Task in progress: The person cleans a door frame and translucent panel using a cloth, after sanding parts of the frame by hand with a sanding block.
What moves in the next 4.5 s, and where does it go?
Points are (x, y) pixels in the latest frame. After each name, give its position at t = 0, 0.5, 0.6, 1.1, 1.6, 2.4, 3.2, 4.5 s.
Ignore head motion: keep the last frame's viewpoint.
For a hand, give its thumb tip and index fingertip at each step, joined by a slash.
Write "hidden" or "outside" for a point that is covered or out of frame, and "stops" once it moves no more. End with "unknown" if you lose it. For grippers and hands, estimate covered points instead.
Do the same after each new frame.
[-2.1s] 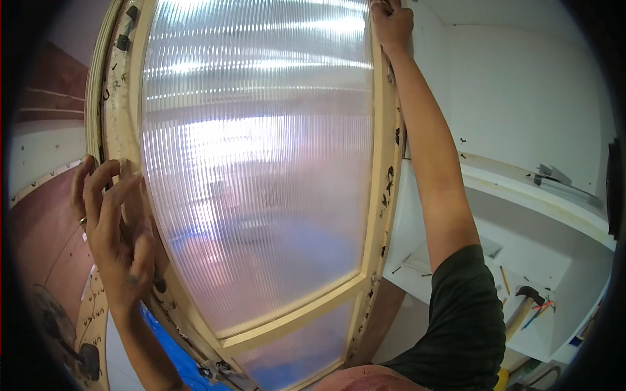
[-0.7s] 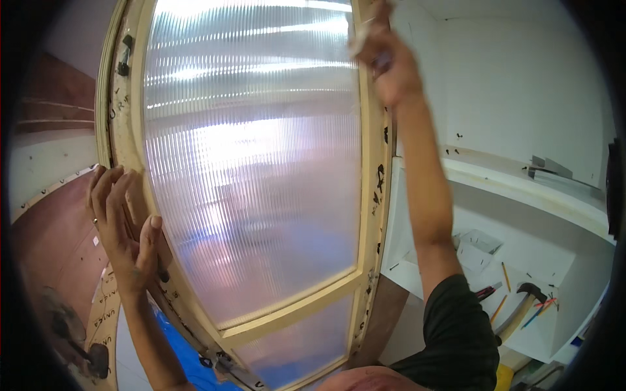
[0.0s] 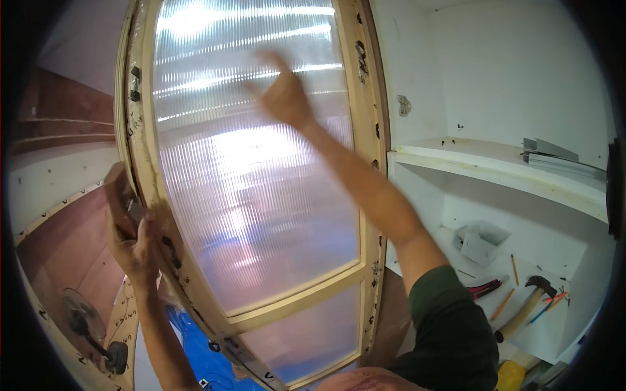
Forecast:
small brown wooden hand plane: (122, 195) (127, 216) (124, 217) (125, 216) (124, 212) (125, 212) (242, 76) hidden
left hand: (154, 210)/(133, 189) (150, 228)/(132, 208) (147, 229)/(128, 207) (149, 231)/(128, 206) (142, 224)/(114, 203) (141, 228)/(114, 204) (250, 109)/(237, 48) outside
right hand: (240, 88)/(257, 57) outside outside outside outside outside (259, 97)/(253, 55) (345, 78)/(354, 57)

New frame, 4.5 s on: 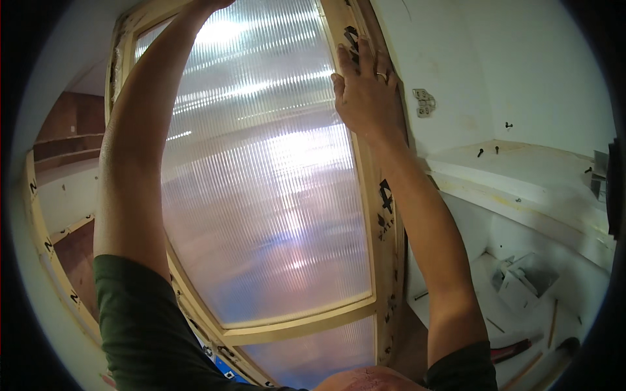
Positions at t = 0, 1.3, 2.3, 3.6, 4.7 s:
small brown wooden hand plane: hidden hidden hidden (341, 30) outside
left hand: outside outside outside (337, 46)/(324, 24) (134, 193)/(117, 166)
right hand: (336, 77)/(343, 50) (334, 78)/(340, 51) (340, 73)/(346, 48) (344, 63)/(343, 41) outside

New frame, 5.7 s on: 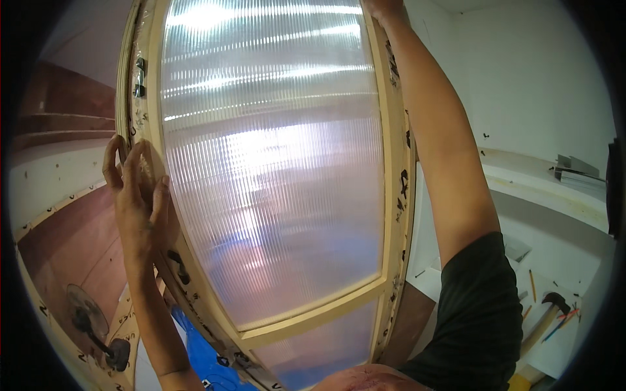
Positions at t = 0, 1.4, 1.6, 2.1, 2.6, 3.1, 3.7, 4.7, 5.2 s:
small brown wooden hand plane: hidden (133, 175) (107, 188) (107, 186) (108, 187) (105, 188) (108, 189) (112, 176) hidden
left hand: (154, 180)/(142, 143) (157, 200)/(112, 175) (129, 209)/(102, 187) (127, 213)/(98, 188) (126, 218)/(100, 191) (122, 221)/(97, 194) (125, 222)/(99, 194) (129, 210)/(109, 185) unknown
right hand: outside (304, 42)/(319, 17) (351, 2)/outside outside (359, 2)/outside outside outside (378, 78)/(382, 56) (386, 187)/(394, 160)

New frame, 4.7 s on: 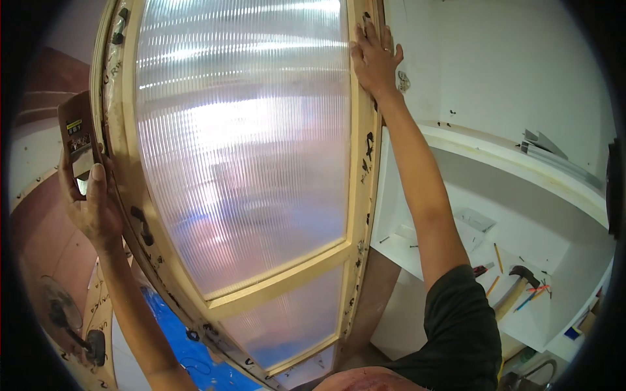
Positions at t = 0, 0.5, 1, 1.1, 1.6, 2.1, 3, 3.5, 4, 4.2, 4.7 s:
small brown wooden hand plane: (79, 132) hidden hidden hidden (78, 131) (297, 314) (437, 258) (444, 260) stops
white cloth: hidden hidden hidden hidden hidden hidden outside outside outside (426, 376) (375, 305)
right hand: (353, 47)/(359, 27) (352, 152)/(362, 125) (350, 218)/(354, 196) (348, 224)/(352, 203) (347, 182)/(352, 161) (340, 310)/(338, 303) (405, 377)/(406, 372) outside outside (425, 387)/(417, 382) (394, 315)/(380, 311)

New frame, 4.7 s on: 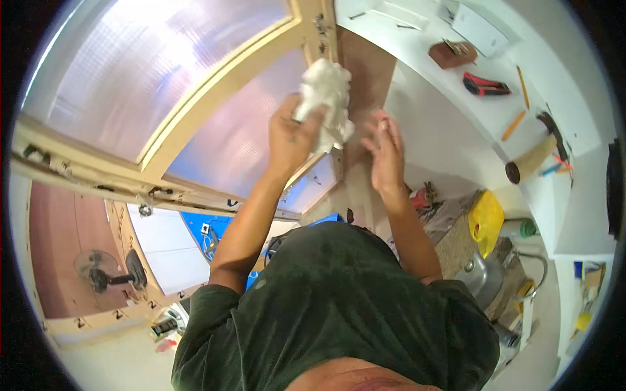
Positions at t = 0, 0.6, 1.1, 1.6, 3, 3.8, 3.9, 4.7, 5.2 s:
white cloth: (326, 104) (350, 148) (405, 182) (212, 32) hidden outside outside outside outside
left hand: (332, 118)/(330, 105) (341, 146)/(333, 124) (403, 157)/(420, 160) (176, 33)/(202, 19) unknown
right hand: (384, 122)/(366, 113) (350, 141)/(322, 140) (352, 187)/(363, 155) (328, 107)/(324, 92) (281, 55)/(285, 27) stops

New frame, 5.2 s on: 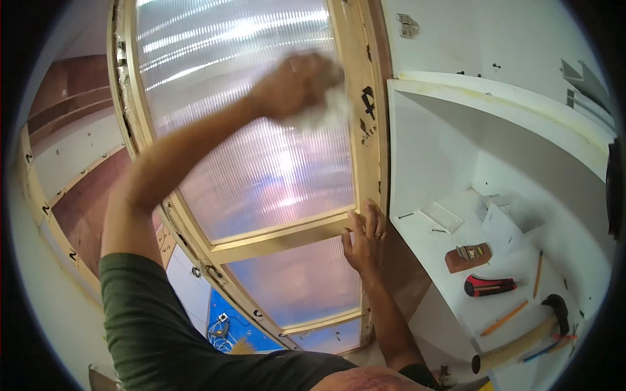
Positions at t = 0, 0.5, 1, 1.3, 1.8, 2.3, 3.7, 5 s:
white cloth: (323, 106) (188, 89) (180, 173) (136, 43) (162, 143) (214, 239) (249, 244) (242, 342)
left hand: (327, 103)/(338, 78) (185, 92)/(170, 81) (181, 173)/(165, 164) (138, 37)/(129, 34) (138, 38)/(134, 43) (207, 246)/(206, 234) (257, 257)/(250, 238) (242, 349)/(242, 323)
right hand: (346, 232)/(352, 213) (357, 228)/(361, 211) (356, 229)/(360, 212) (355, 232)/(360, 215) (358, 231)/(363, 214) (355, 227)/(356, 210) (358, 225)/(361, 207) (332, 304)/(339, 286)

